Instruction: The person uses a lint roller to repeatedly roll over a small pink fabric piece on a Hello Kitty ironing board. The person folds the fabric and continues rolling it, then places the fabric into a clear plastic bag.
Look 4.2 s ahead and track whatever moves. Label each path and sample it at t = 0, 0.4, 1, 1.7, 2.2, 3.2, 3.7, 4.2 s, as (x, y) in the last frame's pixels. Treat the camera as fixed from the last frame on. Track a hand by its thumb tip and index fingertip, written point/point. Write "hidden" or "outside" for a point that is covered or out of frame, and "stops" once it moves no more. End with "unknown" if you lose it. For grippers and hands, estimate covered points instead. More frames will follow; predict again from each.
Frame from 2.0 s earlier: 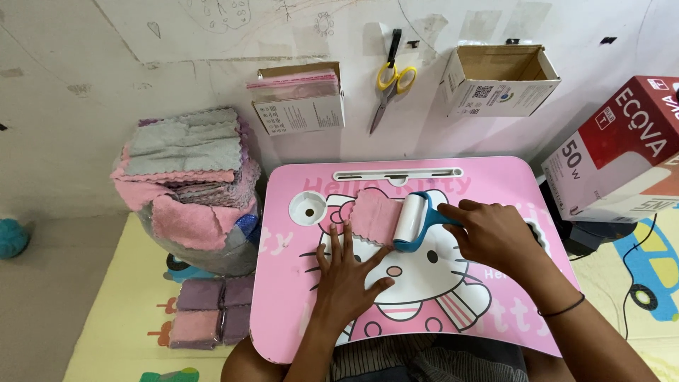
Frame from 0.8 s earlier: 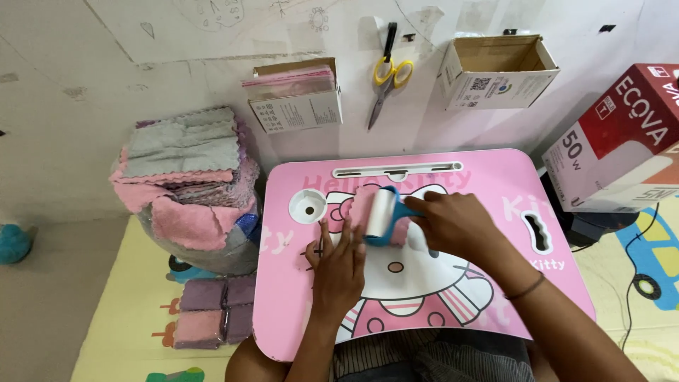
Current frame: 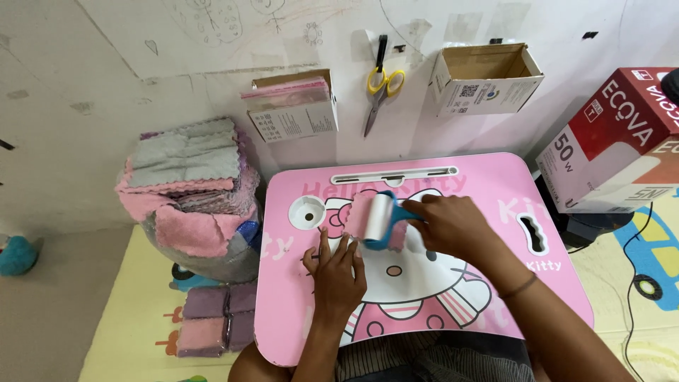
blue-handled lint roller: (388, 218) (361, 210) (381, 201) (456, 196) stops
small pink scalloped cloth: (365, 216) (365, 216) (365, 216) (365, 216) (377, 233) (373, 237) stops
left hand: (359, 253)/(358, 242) (345, 252)/(349, 258) (367, 257)/(367, 241) (366, 254)/(364, 244) (360, 257)/(359, 261) (360, 257)/(358, 266) (360, 255)/(353, 247) (353, 255)/(356, 247)
right hand: (412, 219)/(405, 209) (382, 210)/(376, 202) (398, 204)/(392, 192) (481, 212)/(476, 194) (445, 205)/(436, 188) (394, 226)/(383, 213) (390, 224)/(390, 220) (401, 236)/(375, 228)

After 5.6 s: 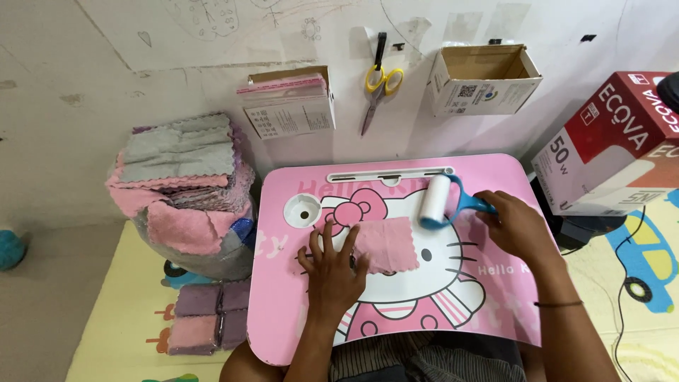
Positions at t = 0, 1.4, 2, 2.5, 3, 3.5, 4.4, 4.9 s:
blue-handled lint roller: (453, 202) (415, 236) (383, 239) (422, 237) (382, 246) (417, 247) (391, 223) (390, 224)
small pink scalloped cloth: (385, 244) (382, 245) (382, 245) (382, 245) (382, 245) (382, 245) (370, 233) (372, 234)
left hand: (361, 257)/(357, 228) (351, 256)/(355, 233) (354, 273)/(353, 236) (341, 269)/(352, 233) (334, 246)/(352, 229) (349, 253)/(351, 232) (344, 251)/(345, 238) (346, 249)/(342, 243)
right hand: (483, 213)/(475, 199) (443, 236)/(425, 225) (407, 239)/(389, 229) (450, 238)/(434, 224) (404, 251)/(391, 236) (446, 250)/(429, 234) (416, 237)/(400, 217) (417, 236)/(402, 218)

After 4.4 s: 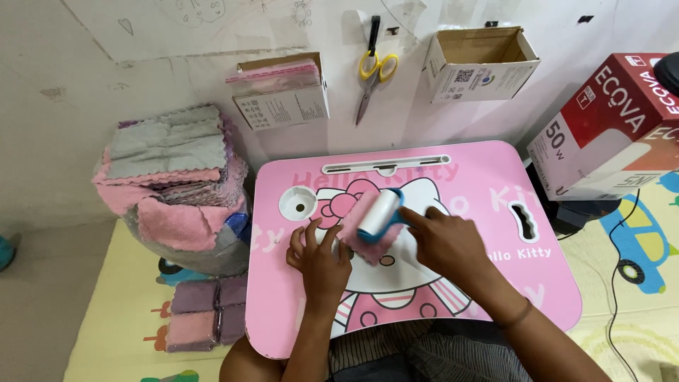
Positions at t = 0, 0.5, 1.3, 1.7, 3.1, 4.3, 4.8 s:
blue-handled lint roller: (389, 215) (388, 217) (386, 235) (370, 225) (415, 242) (411, 243) (399, 238)
left hand: (342, 244)/(343, 231) (343, 243)/(340, 237) (339, 245)/(337, 239) (333, 243)/(338, 234) (342, 254)/(357, 232) (344, 249)/(352, 227) (340, 255)/(352, 226)
right hand: (415, 229)/(397, 209) (415, 228)/(400, 210) (415, 246)/(396, 231) (398, 230)/(381, 219) (445, 245)/(427, 238) (440, 247)/(423, 239) (426, 244)/(408, 231)

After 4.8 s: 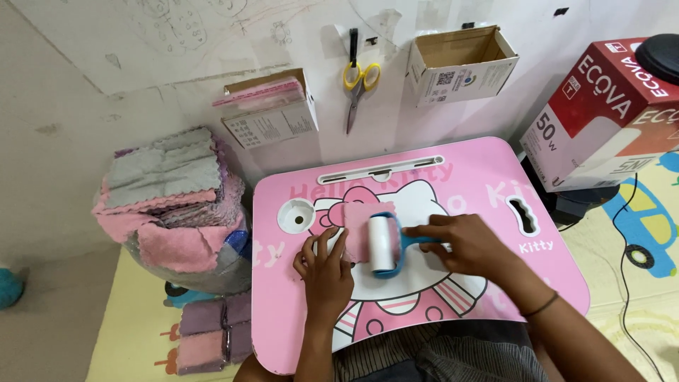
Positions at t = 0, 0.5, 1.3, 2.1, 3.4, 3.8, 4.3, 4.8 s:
blue-handled lint roller: (396, 242) (397, 218) (449, 202) (461, 187) stops
small pink scalloped cloth: (367, 230) (367, 230) (362, 232) (371, 257) (372, 243) (369, 225) (369, 221) (373, 230)
left hand: (339, 264)/(349, 234) (340, 264)/(343, 233) (329, 263)/(345, 242) (340, 257)/(344, 250) (355, 221)/(358, 221) (365, 222)/(363, 223) (351, 225)/(355, 217) (343, 237)/(355, 218)
right hand: (424, 246)/(405, 234) (424, 221)/(408, 208) (479, 220)/(469, 199) (371, 243)/(361, 203) (385, 232)/(372, 230) (383, 220)/(374, 212) (386, 216)/(373, 204) (393, 216)/(388, 221)

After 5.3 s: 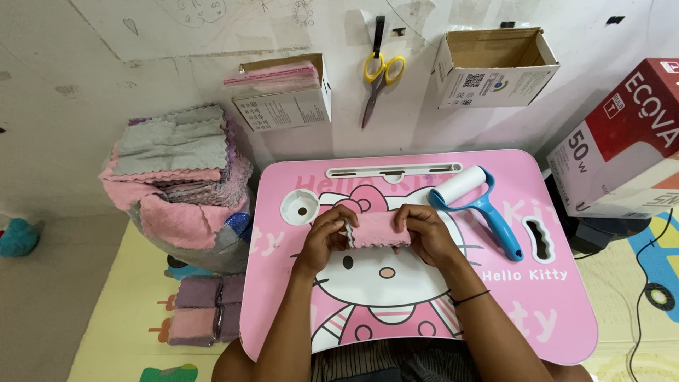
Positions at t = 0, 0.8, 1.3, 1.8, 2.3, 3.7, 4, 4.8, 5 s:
blue-handled lint roller: (475, 199) (475, 199) (475, 199) (475, 199) (436, 219) (390, 224) (383, 226) (419, 220) (404, 222)
left hand: (343, 222)/(357, 220) (349, 225)/(362, 219) (366, 247)/(371, 221) (358, 241)/(366, 215) (360, 245)/(363, 221) (357, 250)/(358, 218) (354, 233)/(357, 213) (358, 244)/(362, 208) (343, 226)/(349, 192)
right hand: (397, 220)/(396, 230) (392, 215)/(390, 213) (401, 213)/(397, 216) (455, 216)/(485, 195) (455, 220)/(441, 202) (408, 224)/(397, 211) (404, 225)/(393, 216) (440, 221)/(430, 210) (423, 223)/(412, 211)

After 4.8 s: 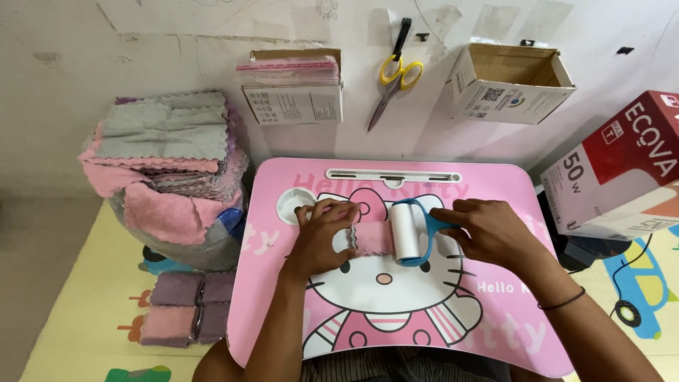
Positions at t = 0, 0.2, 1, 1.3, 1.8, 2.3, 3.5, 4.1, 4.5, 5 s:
blue-handled lint roller: (421, 228) (406, 229) (412, 230) (432, 227) (397, 230) (399, 230) (384, 228) (422, 198) (398, 226) (427, 226)
small pink scalloped cloth: (378, 238) (378, 238) (378, 238) (378, 238) (378, 238) (378, 238) (371, 231) (382, 238) (365, 233) (382, 242)
left hand: (358, 248)/(363, 211) (342, 228)/(352, 195) (359, 238)/(368, 228) (354, 233)/(368, 224) (357, 241)/(362, 226) (351, 234)/(358, 222) (346, 217)/(346, 196) (360, 240)/(363, 230) (352, 230)/(355, 227) (358, 248)/(364, 235)
right hand: (442, 230)/(432, 218) (426, 231)/(415, 218) (436, 232)/(423, 218) (455, 229)/(444, 217) (418, 231)/(406, 218) (422, 231)/(410, 218) (405, 228)/(394, 218) (436, 226)/(439, 213) (406, 235)/(414, 220) (452, 237)/(445, 221)

